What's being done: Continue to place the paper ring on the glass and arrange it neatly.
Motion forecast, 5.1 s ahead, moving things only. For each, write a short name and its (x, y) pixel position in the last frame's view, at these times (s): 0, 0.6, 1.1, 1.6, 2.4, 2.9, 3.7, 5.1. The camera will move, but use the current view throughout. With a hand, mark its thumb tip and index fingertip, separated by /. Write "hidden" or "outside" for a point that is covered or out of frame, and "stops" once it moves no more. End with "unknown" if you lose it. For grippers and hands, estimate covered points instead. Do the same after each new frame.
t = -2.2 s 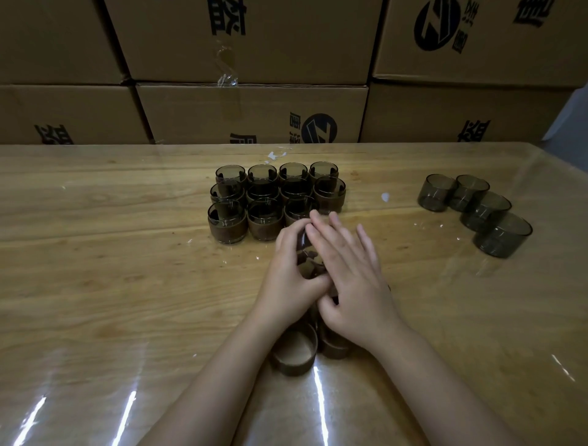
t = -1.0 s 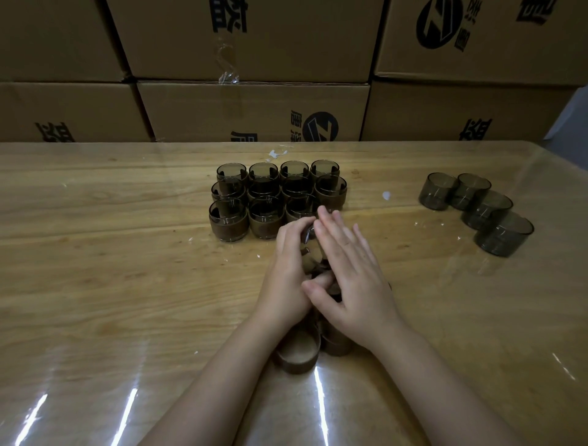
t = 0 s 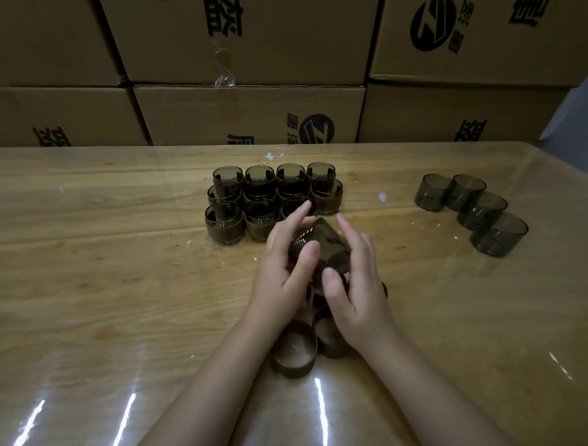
smoky glass cup: (319, 248) (280, 234) (266, 220) (301, 236) (315, 256) (317, 241) (327, 249) (324, 251)
brown paper ring: hidden (365, 295) (382, 261) (351, 256) (339, 265) (347, 250) (331, 252) (322, 251)
left hand: (313, 239)/(309, 200) (254, 217)/(276, 221) (243, 208)/(270, 204) (316, 253)/(294, 211) (326, 288)/(323, 233) (318, 241)/(319, 227) (333, 246)/(327, 217) (328, 239)/(323, 209)
right hand: (325, 265)/(338, 214) (364, 266)/(372, 268) (387, 246)/(383, 248) (366, 234)/(346, 240) (353, 239)/(332, 226) (367, 228)/(343, 217) (349, 255)/(342, 215) (350, 238)/(335, 226)

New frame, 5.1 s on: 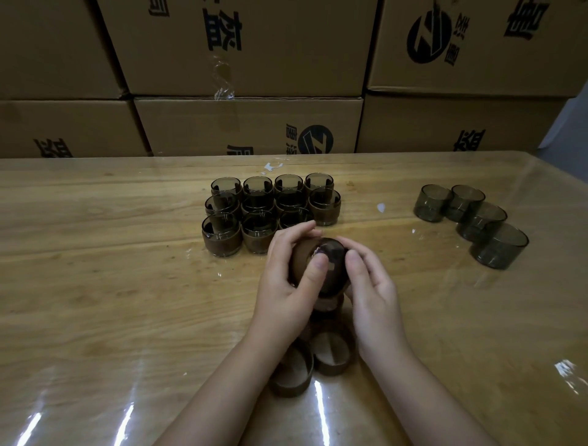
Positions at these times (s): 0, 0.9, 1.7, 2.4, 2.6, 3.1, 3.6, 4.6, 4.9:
smoky glass cup: (319, 266) (321, 248) (327, 250) (322, 261) (311, 246) (323, 246) (322, 250) (359, 248) (354, 246)
brown paper ring: (317, 266) (321, 250) (326, 252) (323, 261) (312, 246) (322, 246) (322, 250) (358, 251) (353, 249)
left hand: (323, 254)/(318, 222) (296, 238)/(316, 236) (305, 241)/(325, 242) (321, 261)/(319, 241) (290, 230)/(315, 229) (308, 255)/(304, 221) (311, 261)/(309, 222) (300, 270)/(308, 258) (311, 285)/(320, 276)
right hand: (345, 252)/(330, 239) (345, 251)/(338, 229) (351, 256)/(332, 232) (347, 249)/(357, 223) (321, 275)/(330, 231) (338, 255)/(342, 223) (334, 260)/(341, 226) (352, 263)/(377, 231) (351, 259)/(374, 229)

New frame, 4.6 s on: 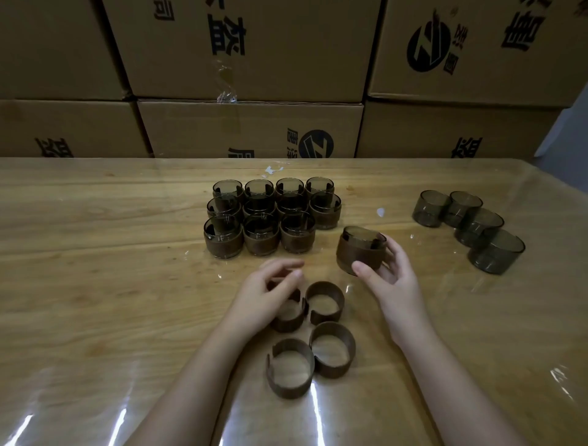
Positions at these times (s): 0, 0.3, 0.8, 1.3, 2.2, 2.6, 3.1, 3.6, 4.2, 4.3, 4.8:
smoky glass cup: (361, 251) (355, 249) (341, 233) (333, 230) stops
brown paper ring: (360, 255) (354, 253) (341, 237) (333, 234) stops
smoky glass cup: (430, 209) (430, 209) (430, 209) (430, 209) (430, 209) (430, 209) (427, 207) (410, 213) (298, 246) (300, 249) (294, 242)
left hand: (301, 273)/(309, 260) (312, 287)/(321, 278) (317, 294)/(325, 277) (317, 293)/(324, 279) (318, 294)/(324, 280) (320, 295)/(327, 281) (311, 276)/(326, 283) (291, 258)/(314, 269) (302, 273)/(297, 250) (304, 274)/(298, 251) (288, 260)/(295, 256)
right hand: (352, 266)/(378, 235) (351, 262)/(374, 234) (335, 244)/(355, 217) (330, 245)/(351, 220) (328, 242)/(350, 219) (371, 219)/(370, 215) (427, 222)/(426, 215) (414, 208)/(409, 206) (331, 255)/(308, 265) (337, 256)/(316, 272) (335, 256)/(319, 237)

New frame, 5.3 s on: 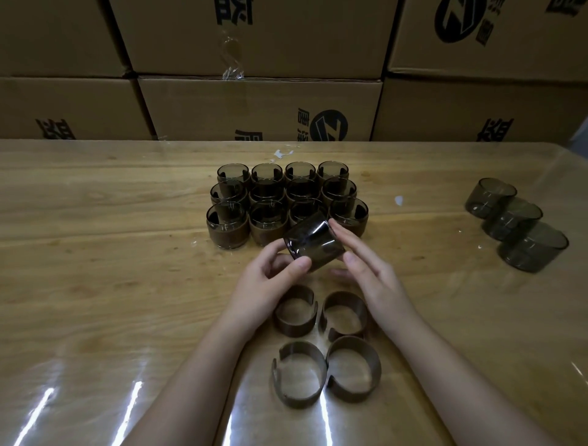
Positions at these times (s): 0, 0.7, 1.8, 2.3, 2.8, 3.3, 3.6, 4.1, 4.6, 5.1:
smoky glass cup: (313, 241) (303, 232) (319, 248) (305, 242) (316, 246) (309, 257) (320, 256) (324, 248) (312, 261) (333, 249)
left hand: (311, 260)/(306, 240) (304, 258)/(296, 232) (320, 274)/(303, 230) (289, 255)/(298, 237) (308, 265)/(299, 235) (296, 256)/(301, 234) (304, 252)/(302, 224) (303, 262)/(308, 228) (311, 262)/(305, 225) (318, 265)/(317, 220)
right hand: (343, 254)/(329, 227) (339, 254)/(326, 228) (336, 255)/(325, 226) (341, 256)/(314, 246) (359, 245)/(324, 253) (333, 264)/(322, 243) (319, 278)/(337, 225) (328, 267)/(341, 232) (317, 281)/(325, 241) (348, 244)/(337, 234)

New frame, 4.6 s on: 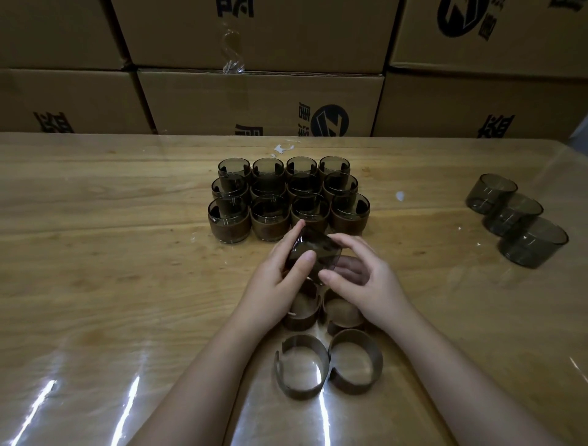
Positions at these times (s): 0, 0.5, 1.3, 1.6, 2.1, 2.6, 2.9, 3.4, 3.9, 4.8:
smoky glass cup: (315, 255) (336, 242) (335, 241) (339, 248) (338, 249) (318, 238) (313, 248) (290, 239) (312, 248) (323, 256)
brown paper ring: (345, 311) (345, 311) (345, 311) (345, 311) (345, 311) (345, 311) (345, 311) (349, 299) (366, 262) (334, 265)
left hand: (313, 256)/(307, 220) (319, 259)/(319, 214) (364, 277)/(322, 200) (349, 277)/(334, 207) (354, 279)/(333, 209) (337, 261)/(313, 195) (334, 268)/(310, 209) (285, 232)/(276, 207) (329, 260)/(308, 213) (327, 262)/(321, 224)
right hand: (319, 275)/(326, 235) (350, 239)/(339, 229) (365, 224)/(327, 232) (362, 222)/(324, 242) (360, 227)/(336, 219) (343, 233)/(316, 237) (345, 242)/(326, 239) (341, 280)/(339, 287) (354, 254)/(350, 238) (343, 252)/(334, 230)

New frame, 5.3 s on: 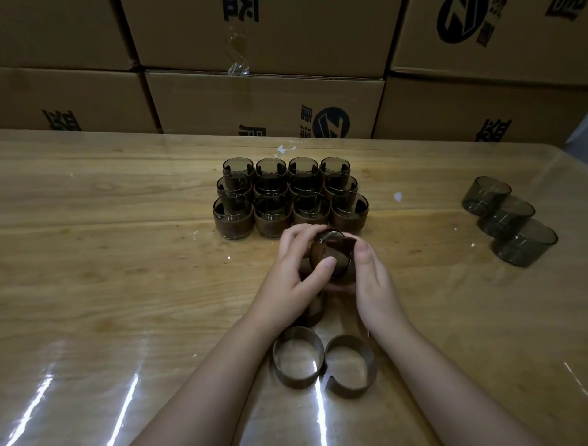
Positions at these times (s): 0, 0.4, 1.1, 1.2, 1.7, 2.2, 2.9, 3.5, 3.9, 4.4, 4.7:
smoky glass cup: (329, 257) (331, 255) (331, 254) (331, 255) (323, 245) (326, 242) (316, 237) (316, 247) (314, 240) (317, 246) (319, 246)
brown paper ring: (333, 258) (335, 256) (334, 255) (333, 256) (323, 248) (326, 246) (316, 243) (319, 246) (313, 241) (317, 248) (318, 247)
left hand: (331, 259)/(328, 226) (332, 257)/(328, 225) (330, 255)/(325, 224) (331, 255)/(328, 226) (304, 239)/(313, 215) (303, 232)/(322, 235) (289, 227)/(316, 229) (325, 261)/(307, 212) (313, 252)/(303, 229) (322, 253)/(304, 211) (321, 250)/(312, 222)
right hand: (358, 237)/(334, 234) (362, 236)/(337, 242) (364, 236)/(339, 254) (358, 236)/(334, 249) (344, 235)/(326, 231) (347, 242)/(329, 226) (334, 246)/(326, 221) (341, 247)/(341, 218) (325, 255)/(330, 222) (328, 249)/(331, 217) (332, 250)/(331, 221)

